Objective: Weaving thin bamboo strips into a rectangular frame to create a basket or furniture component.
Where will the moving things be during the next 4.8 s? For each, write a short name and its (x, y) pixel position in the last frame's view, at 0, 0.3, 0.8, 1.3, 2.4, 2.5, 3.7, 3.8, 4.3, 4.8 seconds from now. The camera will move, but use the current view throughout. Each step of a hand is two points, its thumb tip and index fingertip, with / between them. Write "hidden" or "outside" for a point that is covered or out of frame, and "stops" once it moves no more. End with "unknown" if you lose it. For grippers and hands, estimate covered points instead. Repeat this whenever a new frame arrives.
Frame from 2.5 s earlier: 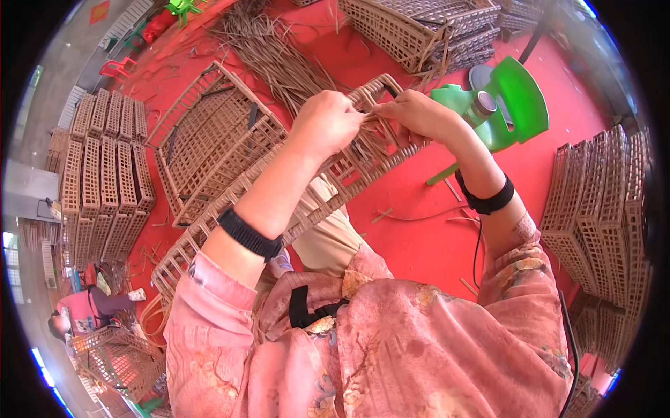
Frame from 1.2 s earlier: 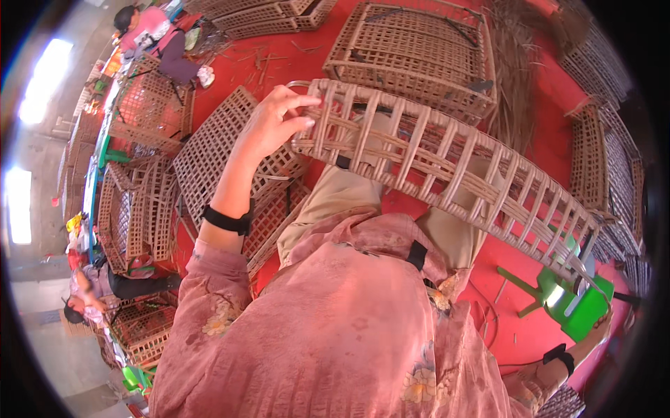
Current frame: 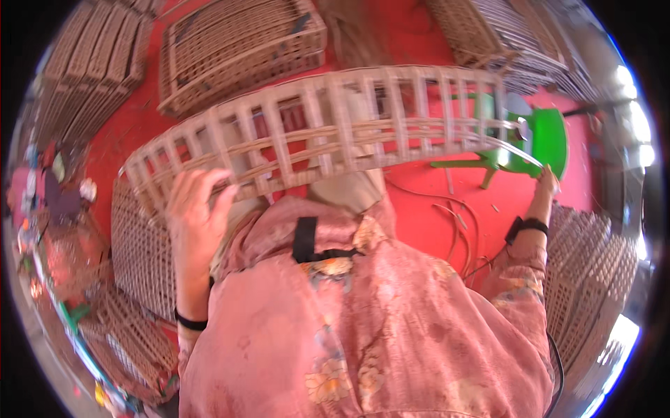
rectangular woven basket frame: (319, 125) (313, 133) (291, 136) (232, 158) (212, 84) (213, 83) (257, 72) (260, 69) (282, 64) (295, 77)
thin bamboo weaving strip: (345, 144) (329, 153) (315, 155) (315, 155) (192, 122) (195, 122) (241, 108) (238, 107) (289, 93) (296, 112)
left hand: (231, 188)/(224, 176) (251, 189)/(242, 170) (296, 171)/(285, 145) (188, 222)/(155, 206) (166, 151)/(151, 134) (166, 149)/(147, 132) (225, 132)/(219, 108) (226, 130)/(213, 102) (267, 117)/(266, 90) (263, 136)/(261, 113)
right hand: (548, 161)/(544, 165) (548, 150)/(556, 147) (539, 125)/(537, 111) (401, 104)/(396, 81) (210, 134)/(186, 118) (220, 130)/(196, 112) (266, 114)/(248, 97) (265, 117)/(247, 98) (316, 109)/(306, 83) (333, 121)/(331, 95)

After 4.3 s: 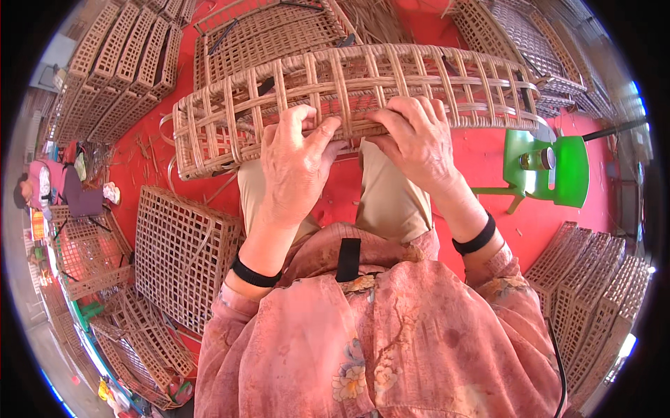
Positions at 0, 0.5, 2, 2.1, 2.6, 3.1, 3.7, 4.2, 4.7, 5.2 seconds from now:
rectangular woven basket frame: (351, 94) (359, 109) (376, 144) (377, 144) (381, 146) (351, 138) (342, 134) (370, 150) (374, 153) (385, 151)
thin bamboo weaving strip: (354, 123) (364, 144) (423, 193) (423, 195) (468, 200) (377, 185) (359, 175) (484, 205) (480, 208) (501, 203)
left hand: (333, 146)/(336, 119) (330, 166)/(334, 144) (401, 203)/(417, 188) (399, 206)/(417, 191) (442, 214)/(471, 193) (474, 211)/(482, 199) (481, 222)/(479, 214) (457, 218)/(482, 196) (457, 216)/(474, 199) (463, 217)/(485, 197)
right hand: (380, 141)/(376, 116) (398, 156)/(402, 133) (437, 204)/(443, 192) (436, 205)/(442, 197) (477, 210)/(489, 197) (491, 202)/(501, 192) (492, 212)/(504, 202) (484, 215)/(497, 204) (486, 216)/(495, 208) (536, 202)/(528, 198)

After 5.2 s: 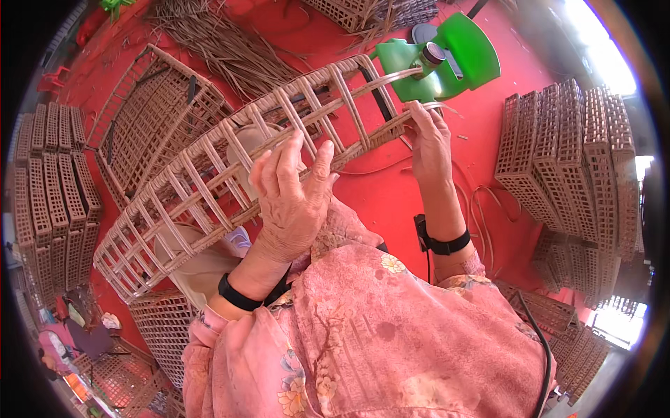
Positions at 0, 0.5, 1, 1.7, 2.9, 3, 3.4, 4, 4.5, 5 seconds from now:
rectangular woven basket frame: (241, 167) (238, 166) (239, 177) (199, 173) (183, 192) (172, 214) (137, 276) stops
thin bamboo weaving strip: (387, 131) (459, 140) (408, 132) hidden hidden hidden hidden hidden hidden hidden
thin bamboo weaving strip: hidden hidden hidden (153, 323) (150, 300) (144, 308) (146, 334) (136, 329) (148, 333) (142, 308)
left hand: (330, 179)/(329, 147) (349, 167)/(348, 141) (358, 171)/(361, 143) (199, 261)/(170, 250) (145, 380)/(143, 378) (136, 396)/(134, 395) (139, 300)/(107, 295) (141, 328)/(143, 327) (152, 330)/(151, 322) (147, 303)/(150, 299)
right hand: (416, 105)/(407, 106) (430, 133)/(417, 134) (421, 122)/(409, 125) (335, 94)/(331, 76) (207, 149)/(197, 103) (156, 177)/(143, 131) (72, 264)/(77, 251) (97, 241)/(114, 254) (143, 309)/(146, 297) (152, 282)/(149, 269)

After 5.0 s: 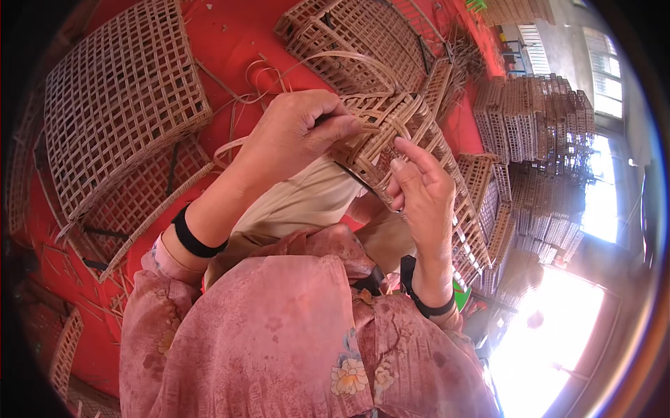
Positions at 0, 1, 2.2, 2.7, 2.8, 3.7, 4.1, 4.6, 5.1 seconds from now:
rectangular woven basket frame: (414, 146) (414, 146) (443, 194) (444, 202) (439, 202) (445, 213) (446, 215) (448, 217) (462, 230)
thin bamboo weaving strip: (368, 131) (419, 180) (414, 198) (430, 218) (426, 217) (435, 234) (435, 230) (439, 235) (455, 262)
left hand: (351, 125)/(343, 124) (402, 167)/(415, 153) (409, 189)/(421, 180) (423, 213)/(439, 206) (422, 211)/(437, 207) (435, 232)/(444, 224) (435, 229)/(440, 221) (435, 232)/(441, 228) (453, 255)/(455, 248)
right hand: (397, 164)/(393, 146) (429, 193)/(420, 197) (417, 206)/(414, 210) (444, 229)/(437, 226) (431, 225)/(427, 221) (442, 243)/(438, 235) (440, 245)/(437, 233) (444, 240)/(444, 245) (462, 269)/(458, 271)

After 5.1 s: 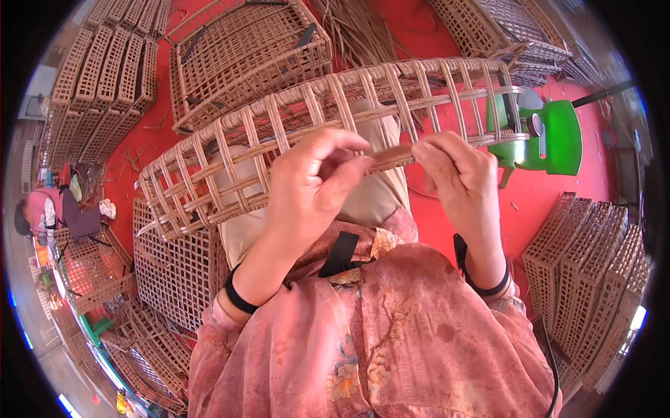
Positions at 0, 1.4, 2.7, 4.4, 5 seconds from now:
rectangular woven basket frame: (325, 127) (299, 155) (326, 146) (347, 142) (288, 153)
thin bamboo weaving strip: (392, 157) (403, 162) (401, 141) (443, 119) (297, 171)
left hand: (363, 161)/(361, 147) (379, 172)/(377, 157) (414, 139)/(414, 129) (462, 122)/(457, 118) (479, 132)/(473, 115)
right hand: (418, 151)/(424, 154) (415, 158)/(421, 161) (433, 141)/(431, 144) (485, 129)/(493, 100) (496, 115)/(488, 107)

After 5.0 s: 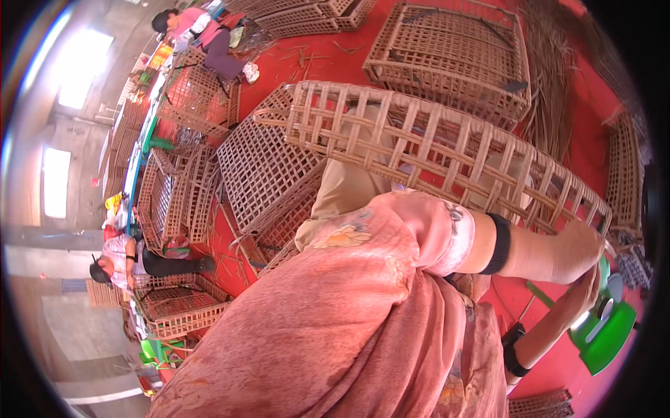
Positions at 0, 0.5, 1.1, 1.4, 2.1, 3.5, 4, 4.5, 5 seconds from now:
rectangular woven basket frame: (445, 155) (441, 146) (467, 163) (442, 142) (448, 148) (435, 129) stops
thin bamboo weaving strip: (445, 172) (432, 163) (425, 162) (408, 151) (409, 155) hidden hidden hidden hidden
thin bamboo weaving strip: hidden hidden (291, 90) (291, 90) (296, 91) (265, 92) (317, 114) (287, 111) (274, 146)
left hand: (579, 264)/(585, 248) (585, 264)/(592, 248) (277, 118)/(286, 122) (295, 111)/(320, 109) (309, 112)/(325, 121) (169, 15)/(167, 3) (287, 121)/(289, 121) (257, 110)/(254, 107) (284, 152)/(289, 153)
right hand: (596, 265)/(595, 255) (596, 268)/(603, 260) (628, 304)/(626, 307) (636, 277)/(638, 281) (628, 257)/(622, 259) (547, 98)/(558, 76) (441, 61)/(419, 71) (370, 69)/(368, 78) (307, 142)/(314, 140)

